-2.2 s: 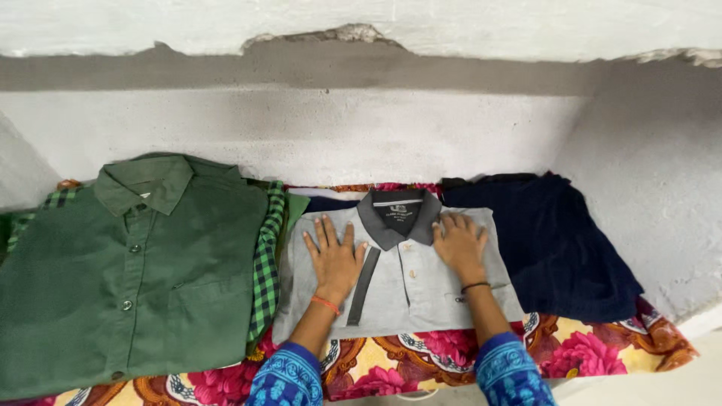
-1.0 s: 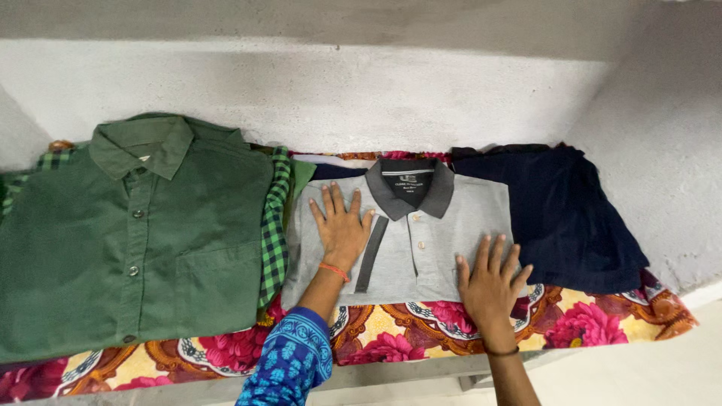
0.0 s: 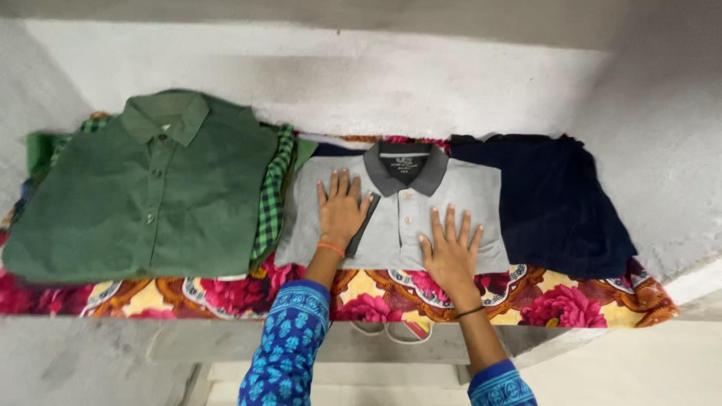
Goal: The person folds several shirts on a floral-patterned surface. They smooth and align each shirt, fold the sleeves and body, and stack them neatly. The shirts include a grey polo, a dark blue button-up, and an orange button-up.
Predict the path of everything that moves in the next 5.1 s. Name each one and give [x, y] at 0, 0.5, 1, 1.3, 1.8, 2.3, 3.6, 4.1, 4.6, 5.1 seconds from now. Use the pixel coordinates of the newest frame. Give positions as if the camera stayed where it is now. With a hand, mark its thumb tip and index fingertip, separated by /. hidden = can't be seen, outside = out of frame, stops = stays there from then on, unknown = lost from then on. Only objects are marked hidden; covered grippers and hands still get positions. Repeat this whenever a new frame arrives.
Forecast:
left hand: [370, 197]/[355, 174] [395, 230]/[372, 204] [375, 221]/[339, 204] [371, 229]/[337, 209] [352, 240]/[313, 226] [351, 285]/[332, 264] outside outside outside outside
right hand: [420, 235]/[435, 205] [411, 255]/[437, 211] [453, 265]/[467, 228] [453, 264]/[459, 232] [440, 268]/[452, 237] [370, 350]/[380, 300] outside outside outside outside

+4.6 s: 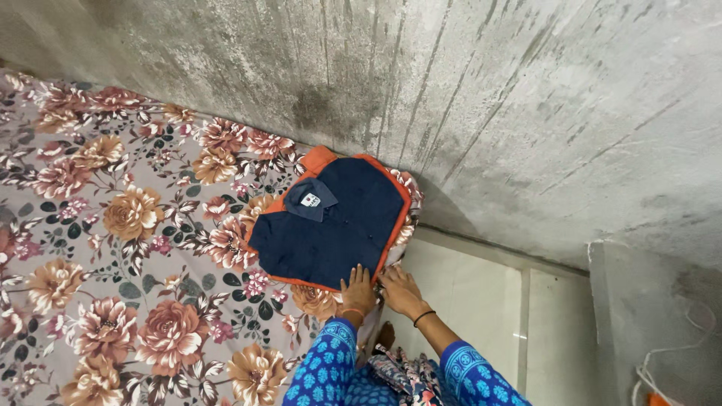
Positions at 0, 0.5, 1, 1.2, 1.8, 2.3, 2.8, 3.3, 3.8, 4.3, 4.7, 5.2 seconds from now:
dark blue button-up shirt: [333, 226] [333, 224] [340, 220] [334, 222] [342, 242] [328, 234] [326, 228] [324, 224] [326, 231] [321, 234] [322, 233] [327, 245]
left hand: [373, 288]/[366, 265] [362, 278]/[365, 266] [366, 267]/[369, 258] [321, 267]/[320, 264] [299, 266]/[316, 266] [316, 262]/[299, 262] [309, 257]/[298, 258] [310, 258]/[301, 260] [306, 259]/[299, 262] [290, 255]/[286, 260] [284, 253]/[289, 260] [284, 248]/[285, 240]
right hand: [381, 292]/[379, 271] [380, 280]/[378, 272] [370, 256]/[364, 258] [365, 250]/[364, 247] [386, 285]/[382, 287] [382, 220]/[393, 206] [371, 195]/[383, 183] [360, 195]/[363, 178] [355, 197]/[364, 183] [343, 197]/[344, 184] [353, 195]/[354, 199] [362, 199]/[367, 189]

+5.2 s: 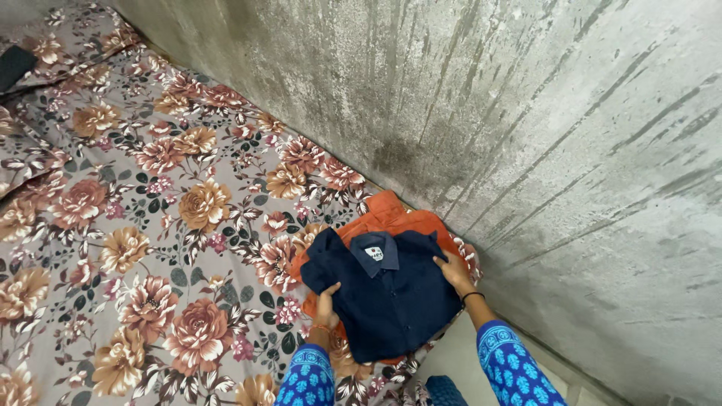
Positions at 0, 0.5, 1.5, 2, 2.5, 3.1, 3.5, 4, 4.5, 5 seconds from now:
dark blue button-up shirt: [385, 292] [411, 295] [530, 343] [611, 391] outside outside outside outside outside outside
left hand: [341, 278]/[344, 270] [363, 277]/[371, 272] [478, 288]/[490, 289] [559, 310]/[571, 314] [651, 354]/[665, 362] outside outside outside outside outside
right hand: [428, 253]/[436, 242] [465, 265]/[464, 255] [628, 354]/[622, 342] outside outside outside outside unknown

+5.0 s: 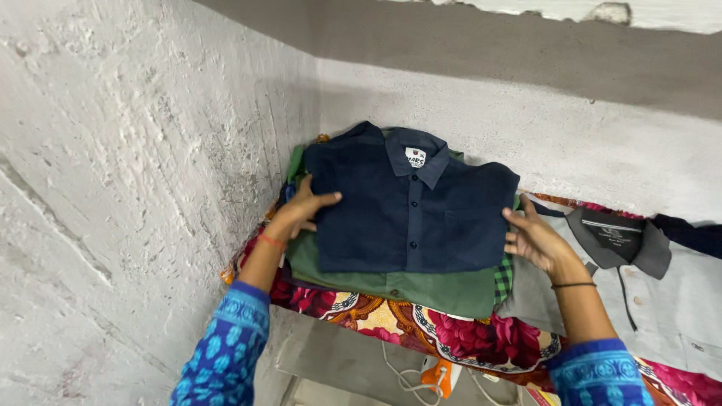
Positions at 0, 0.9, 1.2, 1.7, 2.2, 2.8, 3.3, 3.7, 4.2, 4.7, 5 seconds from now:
dark blue button-up shirt: [412, 212] [390, 213] [386, 215] [389, 215] [393, 212] [382, 202] [368, 197] [369, 201] [370, 204] stops
left hand: [337, 199]/[307, 179] [462, 282]/[451, 213] [436, 223]/[437, 203] [431, 212]/[441, 200] [426, 223]/[413, 178] [352, 160]/[352, 151] [323, 184]/[328, 166] [333, 184]/[335, 172] [331, 178]/[333, 174] [342, 181]/[336, 174] [338, 181]/[331, 179]
right hand: [505, 211]/[522, 197] [478, 206]/[494, 183] [498, 203]/[497, 191] [463, 234]/[461, 234] [521, 230]/[514, 223] [519, 159]/[523, 166] [456, 214]/[459, 219] [461, 200]/[457, 181] [462, 296]/[459, 289] [386, 186]/[387, 174] [395, 163]/[391, 164]

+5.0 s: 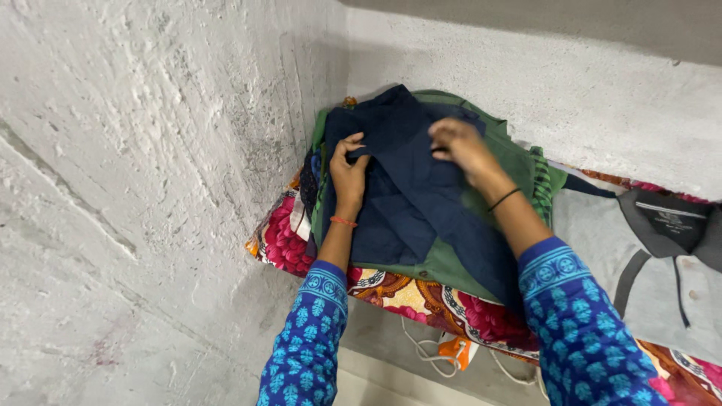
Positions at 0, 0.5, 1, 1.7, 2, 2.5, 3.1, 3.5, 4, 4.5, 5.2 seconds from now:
dark blue button-up shirt: [406, 183] [405, 183] [406, 183] [414, 184] [421, 177] [410, 186] [416, 176] [410, 157] [399, 151] [388, 152] [389, 156]
left hand: [370, 152]/[362, 150] [366, 146]/[360, 146] [361, 141]/[361, 141] [358, 164]/[360, 154] [400, 130]/[419, 137] [387, 112]/[366, 96] [412, 143]/[412, 137] [386, 51]/[369, 41] [374, 80]/[341, 10] [354, 82]/[317, 30] [356, 86]/[312, 31]
right hand: [436, 133]/[430, 134] [427, 162]/[423, 162] [420, 117]/[425, 99] [465, 144]/[462, 135] [462, 107]/[461, 68] [464, 152]/[454, 118] [456, 94]/[443, 98] [456, 24]/[450, 19] [407, 66]/outside [404, 108]/[389, 84] [401, 64]/[393, 55]

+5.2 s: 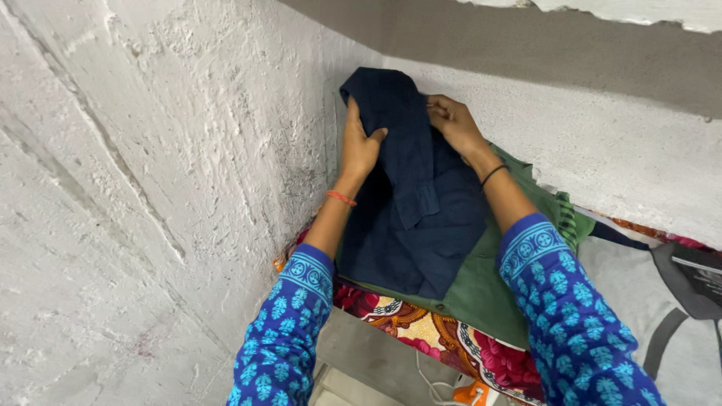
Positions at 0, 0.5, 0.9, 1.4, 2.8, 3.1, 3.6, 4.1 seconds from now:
dark blue button-up shirt: [412, 192] [423, 203] [420, 207] [421, 213] [451, 232] [457, 234] [454, 234] [449, 229]
left hand: [386, 130]/[354, 85] [472, 195]/[489, 189] [496, 209]/[522, 194] [448, 233]/[476, 213] [568, 308]/[564, 256] [564, 322]/[569, 283] [551, 311]/[556, 273] [487, 233]/[478, 202]
right hand: [428, 114]/[421, 106] [502, 123]/[490, 130] [537, 183]/[523, 203] [502, 235]/[505, 222] [581, 274]/[565, 253] [645, 279]/[671, 263] [580, 222]/[576, 222] [534, 211]/[555, 188]

